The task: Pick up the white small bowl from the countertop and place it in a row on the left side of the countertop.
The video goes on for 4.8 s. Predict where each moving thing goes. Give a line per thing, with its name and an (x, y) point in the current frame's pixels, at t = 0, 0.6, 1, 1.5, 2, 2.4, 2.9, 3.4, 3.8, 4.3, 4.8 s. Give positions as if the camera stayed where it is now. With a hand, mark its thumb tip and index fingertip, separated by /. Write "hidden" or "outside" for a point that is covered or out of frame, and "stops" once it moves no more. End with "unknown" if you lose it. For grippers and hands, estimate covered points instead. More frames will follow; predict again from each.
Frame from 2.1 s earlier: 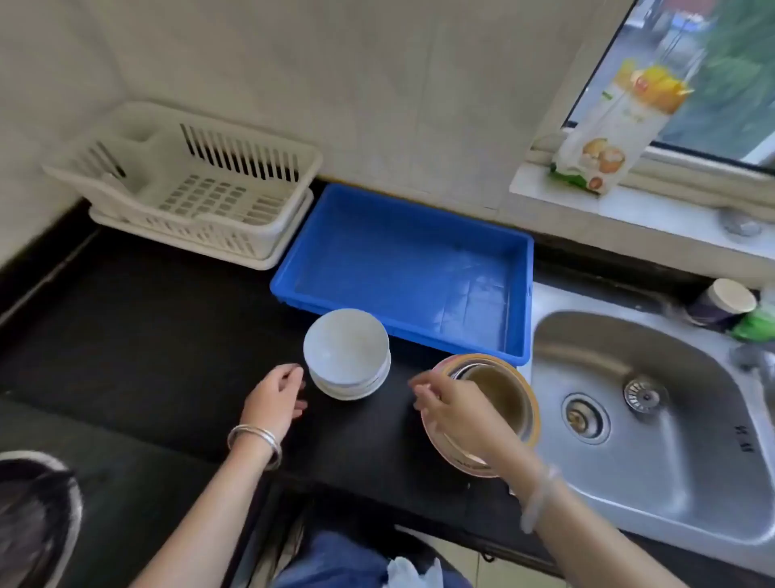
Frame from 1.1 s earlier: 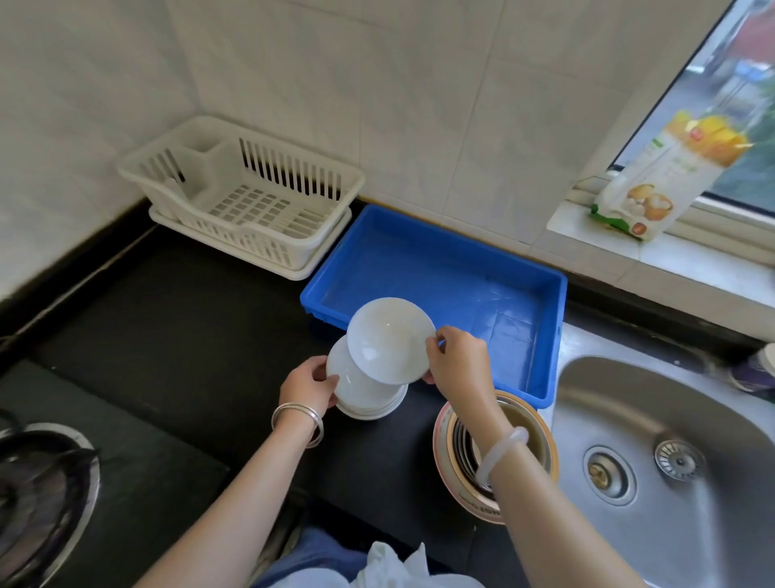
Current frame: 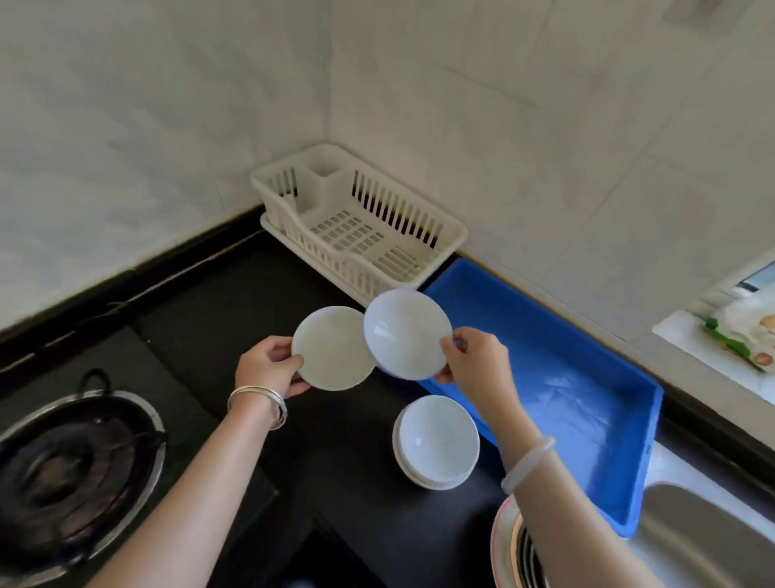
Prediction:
small white bowl: (407, 333) (291, 286) (277, 280) (275, 281) (255, 257) (241, 243) stops
small white bowl: (333, 348) (224, 306) (212, 298) (211, 299) (196, 281) (189, 271) stops
small white bowl: (438, 439) (438, 439) (438, 439) (438, 439) (438, 439) (438, 439) (438, 439) (438, 439) (437, 440) (442, 435) (474, 430)
small white bowl: hidden hidden hidden hidden hidden hidden hidden hidden hidden (404, 436) (424, 439)
left hand: (302, 358)/(300, 340) (200, 325)/(191, 313) (190, 315)/(180, 306) (196, 317)/(189, 317) (187, 300)/(184, 302) (182, 290)/(180, 292) (186, 292)/(180, 296) (314, 361)/(319, 354) (403, 432)/(400, 414) (404, 435)/(399, 416) (402, 426)/(405, 414)
right hand: (451, 337)/(441, 349) (317, 291)/(313, 291) (300, 287)/(298, 286) (294, 287)/(305, 281) (273, 268)/(281, 263) (258, 253)/(267, 250) (264, 246)/(270, 250) (362, 322)/(351, 320) (462, 434)/(464, 423) (492, 429)/(488, 425) (516, 428)/(512, 422)

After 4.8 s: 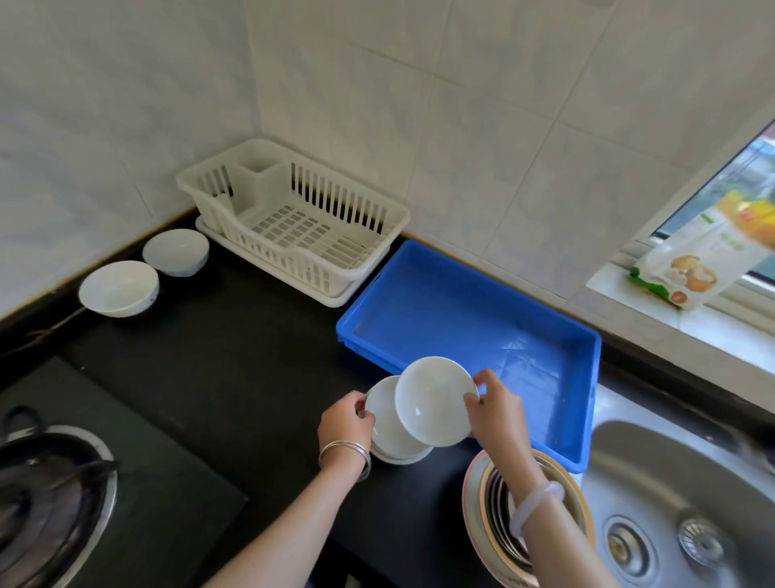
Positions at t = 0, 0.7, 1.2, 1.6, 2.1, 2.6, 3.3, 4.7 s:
small white bowl: (436, 401) (352, 324) (253, 299) (229, 290) (227, 291) (220, 282) stops
small white bowl: (390, 418) (284, 354) (176, 335) (159, 326) (162, 325) (164, 324) stops
small white bowl: hidden (405, 432) (405, 432) (405, 432) (405, 432) (405, 432) (405, 432) (408, 416)
left hand: (366, 410)/(368, 397) (246, 365)/(246, 353) (147, 357)/(139, 348) (132, 347)/(123, 340) (136, 345)/(125, 339) (142, 347)/(134, 346) (148, 347)/(138, 349) (367, 431)/(366, 417)
right hand: (473, 392)/(469, 387) (385, 321)/(383, 309) (282, 305)/(286, 296) (257, 299)/(262, 290) (253, 293)/(259, 291) (247, 287)/(250, 285) (249, 280)/(255, 283) (450, 404)/(447, 398)

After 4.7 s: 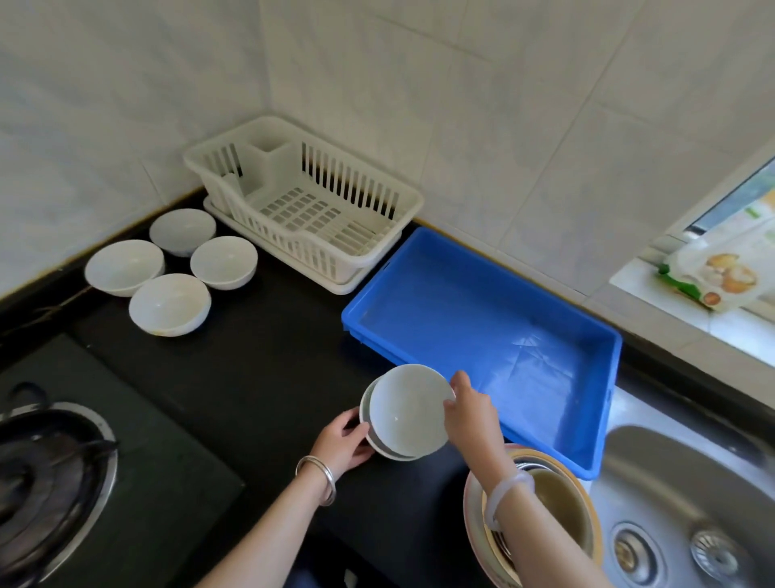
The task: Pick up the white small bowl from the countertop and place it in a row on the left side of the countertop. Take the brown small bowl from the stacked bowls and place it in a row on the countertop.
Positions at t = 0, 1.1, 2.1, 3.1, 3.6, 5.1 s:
small white bowl: (412, 410) (293, 306) (277, 297) stops
wider white bowl with dark marking: (385, 424) (214, 353) (212, 347) stops
small brown bowl: (553, 507) (553, 507) (553, 507) (553, 507) (563, 532) (630, 533)
left hand: (368, 425)/(368, 409) (185, 381)/(179, 372) (187, 374)/(181, 368) (441, 447)/(447, 440) (509, 494)/(510, 472) (521, 476)/(520, 486)
right hand: (456, 401)/(453, 395) (314, 308)/(314, 303) (298, 302)/(302, 297) (530, 434)/(522, 426) (578, 517)/(586, 520) (630, 521)/(623, 511)

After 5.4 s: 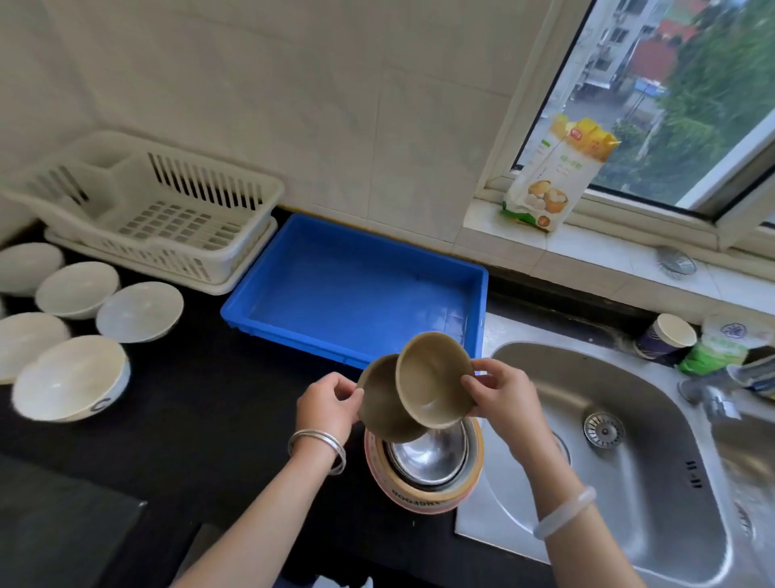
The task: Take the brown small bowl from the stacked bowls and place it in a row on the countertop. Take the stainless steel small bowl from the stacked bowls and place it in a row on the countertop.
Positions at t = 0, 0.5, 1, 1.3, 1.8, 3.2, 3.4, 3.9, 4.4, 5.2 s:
small brown bowl: (435, 379) (275, 350) (201, 349) (190, 347) stops
small brown bowl: (390, 400) (220, 408) (162, 418) (154, 419) (155, 419) (141, 417) stops
small stainless steel bowl: (429, 451) (429, 451) hidden hidden hidden (427, 436) (434, 434) (455, 423) (435, 389) (267, 372)
small stainless steel bowl: hidden hidden hidden hidden hidden hidden hidden (420, 446) (389, 406) (216, 448)
left hand: (358, 388)/(360, 394) (175, 425)/(175, 428) (117, 437)/(115, 438) (108, 441)/(106, 440) (106, 437)/(102, 436) (390, 420)/(393, 406) (385, 416)/(389, 406) (400, 420)/(404, 418) (355, 403)/(356, 396) (177, 472)/(174, 471)
right hand: (465, 377)/(459, 370) (315, 349)/(305, 345) (243, 346)/(233, 349) (232, 347)/(223, 342) (223, 344)/(232, 338) (463, 420)/(468, 423) (474, 421)/(477, 427) (493, 423)/(491, 424) (472, 389)/(473, 389) (302, 369)/(304, 368)

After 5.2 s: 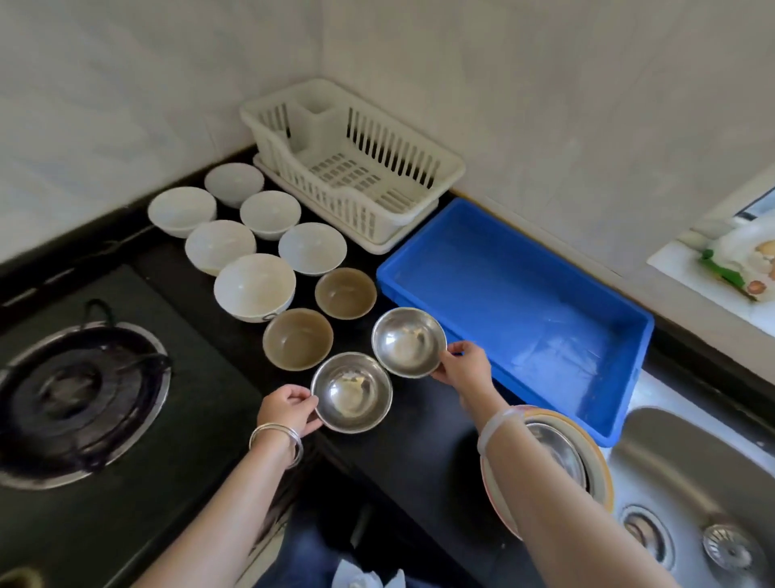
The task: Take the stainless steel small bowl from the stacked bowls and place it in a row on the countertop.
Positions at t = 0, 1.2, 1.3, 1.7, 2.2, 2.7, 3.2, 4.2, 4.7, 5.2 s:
small stainless steel bowl: (408, 342) (391, 335) stops
small stainless steel bowl: (551, 461) (551, 461) (551, 461) (551, 461) (547, 472) (567, 475) (601, 485) (625, 437) (480, 364) (451, 378)
stainless steel bowl: hidden hidden hidden hidden hidden (518, 476) (535, 474) (532, 435) (434, 443) (413, 452)
left hand: (315, 398)/(315, 397) (306, 385)/(305, 373) (305, 378)/(304, 365) (436, 384)/(439, 375) (520, 442)/(520, 420) (515, 441)/(518, 423) (513, 441)/(519, 423) (495, 398)/(495, 398) (394, 422)/(394, 419) (373, 435)/(373, 432)
right hand: (438, 351)/(443, 351) (431, 345)/(429, 344) (438, 346)/(433, 344) (565, 429)/(567, 424) (572, 477)/(596, 479) (610, 485)/(605, 477) (644, 506)/(633, 511) (654, 451)/(650, 454) (520, 381)/(512, 381) (494, 386)/(492, 386)

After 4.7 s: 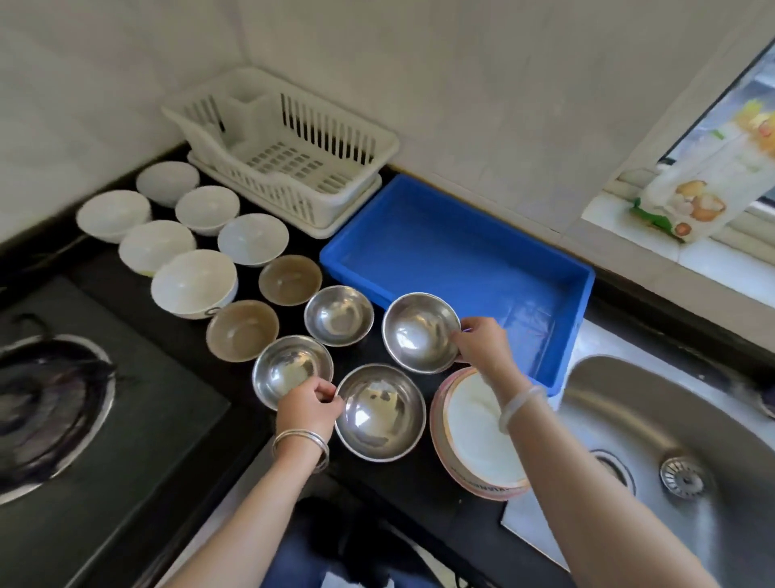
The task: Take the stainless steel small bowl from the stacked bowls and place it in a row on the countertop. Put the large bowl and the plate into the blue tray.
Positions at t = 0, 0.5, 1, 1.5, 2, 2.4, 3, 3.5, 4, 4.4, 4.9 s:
small stainless steel bowl: (421, 332) (397, 350) stops
stainless steel bowl: (379, 412) (363, 424) (356, 427) (353, 420) stops
large white bowl with orange rim: (496, 430) (496, 430) (496, 430) (496, 430) (492, 426) (481, 425) (489, 425) (595, 513) (591, 550) (588, 548) (599, 557)
left hand: (338, 397)/(339, 394) (322, 413)/(323, 410) (316, 410)/(314, 416) (314, 404)/(314, 406) (448, 409)/(444, 391) (448, 401)/(450, 376) (450, 388)/(461, 372) (546, 451)/(561, 439) (545, 488)/(557, 472) (546, 490)/(555, 471) (465, 415)/(463, 386)
right hand: (462, 344)/(456, 345) (441, 352)/(437, 352) (437, 352)/(431, 356) (457, 344)/(451, 343) (542, 425)/(533, 421) (528, 445)/(522, 440) (541, 446)/(530, 446) (677, 557)/outside outside outside (558, 437)/(558, 427)

